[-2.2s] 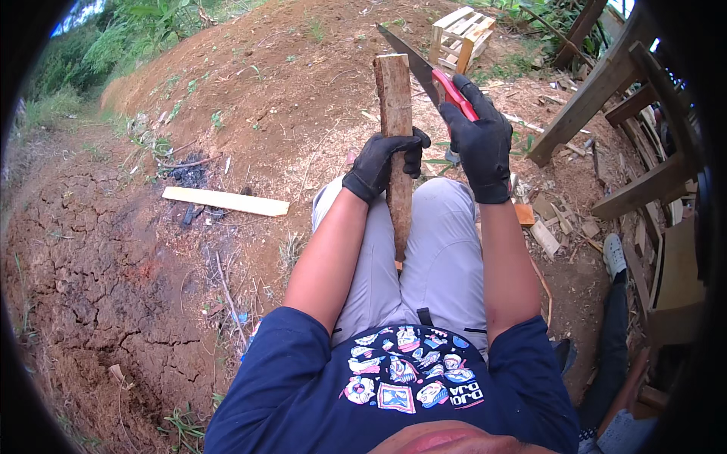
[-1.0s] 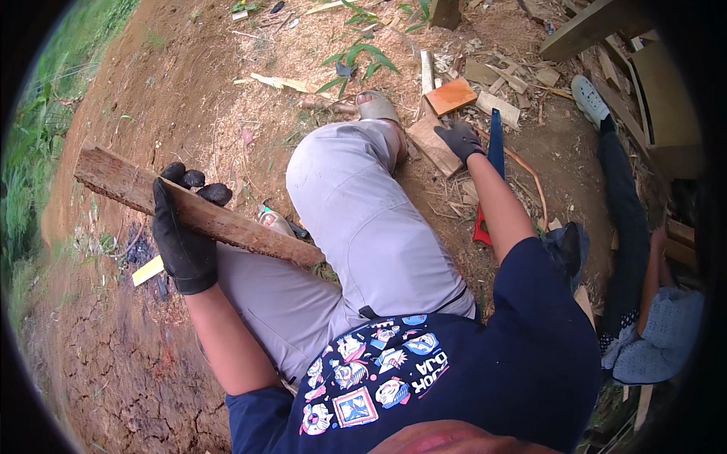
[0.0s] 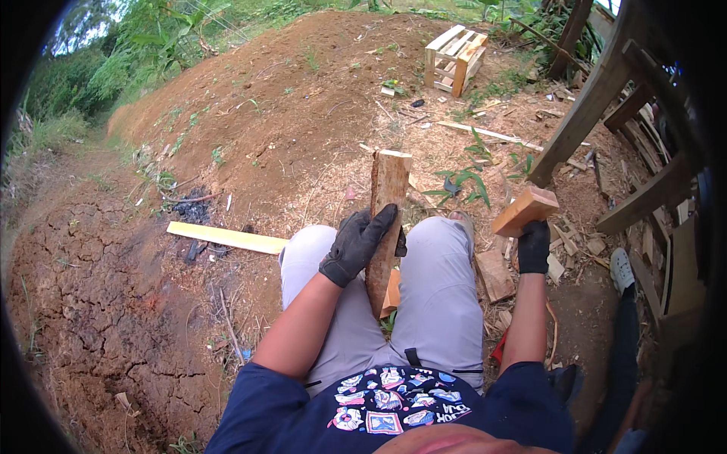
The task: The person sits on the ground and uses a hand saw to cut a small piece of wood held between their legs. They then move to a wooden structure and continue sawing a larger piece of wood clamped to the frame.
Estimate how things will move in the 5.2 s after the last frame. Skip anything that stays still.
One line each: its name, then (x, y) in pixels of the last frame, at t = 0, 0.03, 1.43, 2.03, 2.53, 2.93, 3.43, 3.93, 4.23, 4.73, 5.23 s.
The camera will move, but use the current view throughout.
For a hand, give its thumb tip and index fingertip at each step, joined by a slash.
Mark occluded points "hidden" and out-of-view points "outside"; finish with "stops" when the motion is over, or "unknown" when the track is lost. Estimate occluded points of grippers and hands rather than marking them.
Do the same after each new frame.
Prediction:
long rough wooden plank: (385, 227) (387, 230) (426, 252) (429, 254) (429, 255) (428, 256) (426, 249) (403, 233) (358, 183) (356, 197) (360, 200)
orange wooden block: (524, 211) (515, 205) (467, 188) (470, 188) (471, 189) (469, 189) (476, 184) (501, 318) hidden hidden hidden
left hand: (391, 210)/(392, 230) (397, 213)/(397, 237) (435, 242)/(429, 262) (437, 243)/(430, 264) (438, 244)/(430, 261) (438, 244)/(430, 263) (435, 241)/(429, 260) (426, 241)/(413, 207) (386, 186)/(358, 161) (381, 198)/(363, 172) (384, 191)/(373, 175)
right hand: (522, 223)/(523, 213) (516, 217)/(517, 205) (457, 179)/(448, 159) (463, 177)/(451, 157) (462, 179)/(451, 160) (463, 179)/(453, 160) (479, 178)/(473, 157) (502, 301)/(503, 295) (464, 166)/(471, 167) (373, 135)/(369, 129) (358, 150)/(371, 160)

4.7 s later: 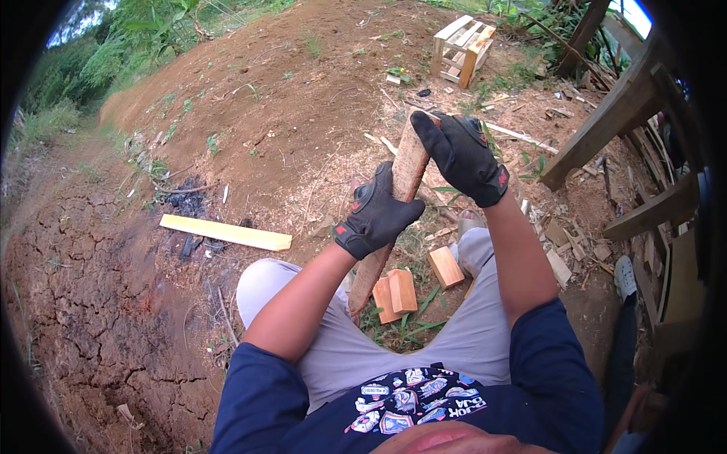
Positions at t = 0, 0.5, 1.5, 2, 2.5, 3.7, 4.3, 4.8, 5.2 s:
long rough wooden plank: (394, 202) (398, 205) (398, 187) (412, 183) (395, 190) (359, 182) (334, 184) (371, 180) (407, 186)
thin curved bark strip: hidden (429, 125) (422, 126) (433, 150) (407, 185) (377, 187) (438, 105) (389, 234) (389, 234)
left hand: (421, 204)/(399, 171) (427, 197)/(413, 177) (431, 183)/(416, 179) (398, 171)/(408, 173) (389, 159)/(402, 180) (347, 143)/(361, 154) (306, 127)/(325, 155) (382, 170)/(404, 156) (413, 209)/(431, 189)
right hand: (422, 134)/(416, 126) (403, 149)/(412, 160) (400, 163)/(392, 151) (431, 119)/(424, 141) (399, 150)/(408, 178) (364, 196)/(382, 223) (448, 118)/(450, 132) (464, 134)/(478, 137) (540, 320)/(550, 321)

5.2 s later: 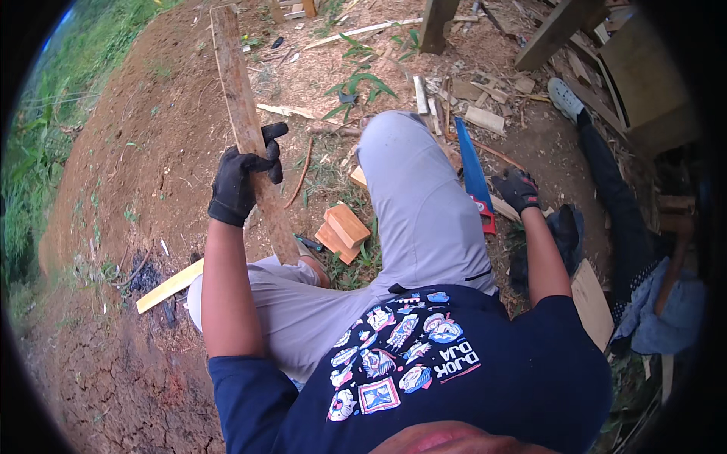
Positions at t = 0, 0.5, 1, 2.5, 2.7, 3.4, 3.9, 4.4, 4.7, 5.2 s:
hand saw with red handle: (474, 176) (470, 178) (477, 170) (355, 170) (359, 188) (290, 242) (282, 193) (269, 171) (287, 168) (272, 137)
long rough wooden plank: (252, 142) (329, 132) (312, 163) (306, 240) (311, 248) (266, 267) (271, 261) (264, 236) (270, 234) (284, 206)
left hand: (267, 158)/(280, 128) (351, 156)/(312, 132) (327, 185)/(299, 155) (315, 220)/(313, 221) (320, 227)/(319, 227) (274, 271)/(258, 266) (286, 251)/(277, 247) (279, 205)/(264, 204) (287, 207)/(274, 203) (308, 170)/(290, 168)
right hand: (493, 177)/(505, 173) (472, 234)/(475, 222) (478, 205)/(484, 190) (402, 181)/(395, 160) (393, 189)/(388, 172) (339, 253)/(326, 231) (337, 211)/(324, 185) (326, 201)/(311, 171) (343, 198)/(331, 165) (334, 163)/(322, 134)

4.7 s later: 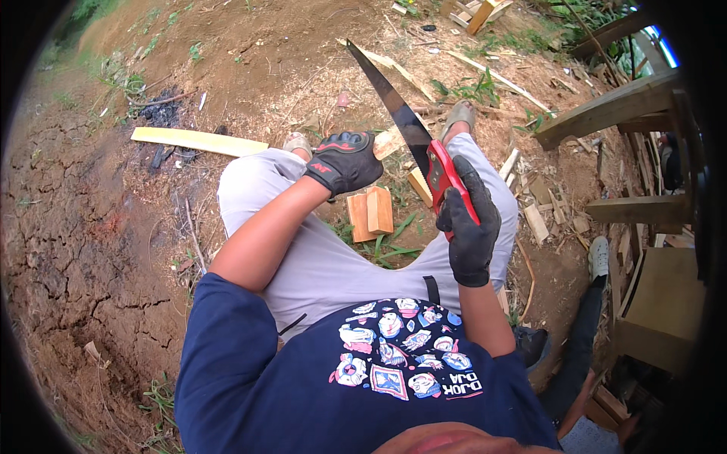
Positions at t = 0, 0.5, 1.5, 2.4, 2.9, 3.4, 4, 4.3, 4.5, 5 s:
hand saw with red handle: (415, 134) (427, 100) (425, 131) (460, 148) (583, 221) (541, 325) (489, 80) (540, 91) (590, 207) (550, 286)
long rough wooden plank: (338, 168) (375, 158) (360, 168) (362, 176) (294, 133) (281, 109) (300, 80) (376, 48) (432, 46) hidden
left hand: (376, 160)/(363, 147) (421, 150)/(404, 134) (405, 162)/(391, 145) (408, 176)/(395, 155) (343, 123)/(326, 106) (338, 104)/(341, 81) (333, 77)/(328, 76) (407, 59)/(394, 52) (475, 74)/(447, 64) unknown
right hand: (444, 196)/(456, 165) (461, 167)/(473, 140) (468, 212)/(471, 187) (489, 235)/(500, 211) (570, 278)/(583, 262) (540, 331)/(548, 322) (486, 67)/(488, 67) (551, 102)/(548, 105) (605, 221)/(597, 226) (552, 302)/(544, 310)

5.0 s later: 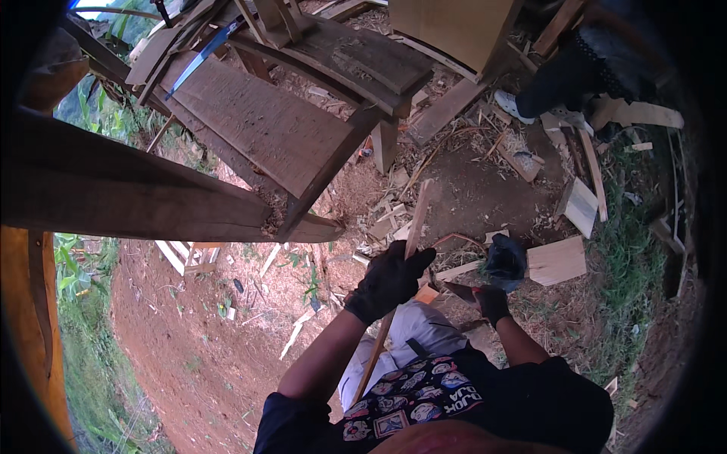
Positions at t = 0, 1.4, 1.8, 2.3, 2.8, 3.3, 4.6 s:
hand saw with red handle: (463, 292) (495, 34) (455, 17) (455, 32) (456, 49) (442, 50) (453, 57)
long rough wooden plank: (394, 289) (352, 110) (345, 104) (351, 101) (384, 102) hidden hidden
left hand: (433, 257)/(422, 263) (397, 94)/(375, 74) (391, 93)/(376, 73) (398, 69)/(388, 59) (389, 68)/(380, 67) (366, 68)/(366, 55) (371, 59)/(370, 46)
right hand: (474, 295)/(478, 296) (548, 87)/(546, 73) (501, 60)/(502, 42) (496, 71)/(496, 49) (462, 88)/(465, 65) (425, 85)/(435, 85) (435, 73)/(434, 72)

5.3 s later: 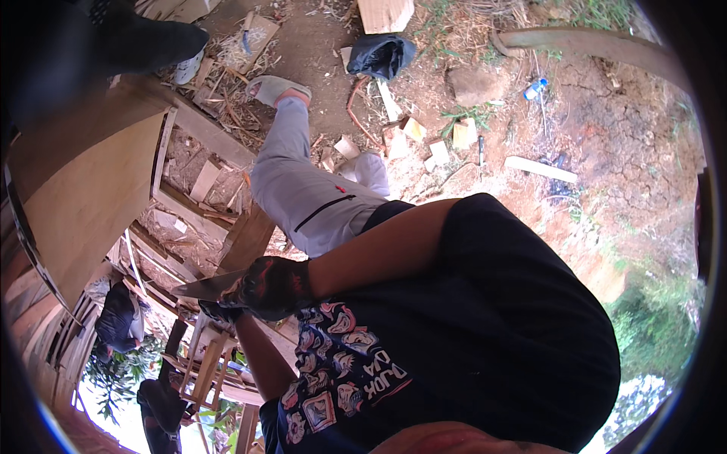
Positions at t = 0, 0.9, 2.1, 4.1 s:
hand saw with red handle: (214, 288) (203, 294) (217, 270) (208, 288)
right hand: (246, 304)/(236, 300) (230, 281)/(206, 279) (248, 252)/(227, 252) (235, 275)/(215, 276)

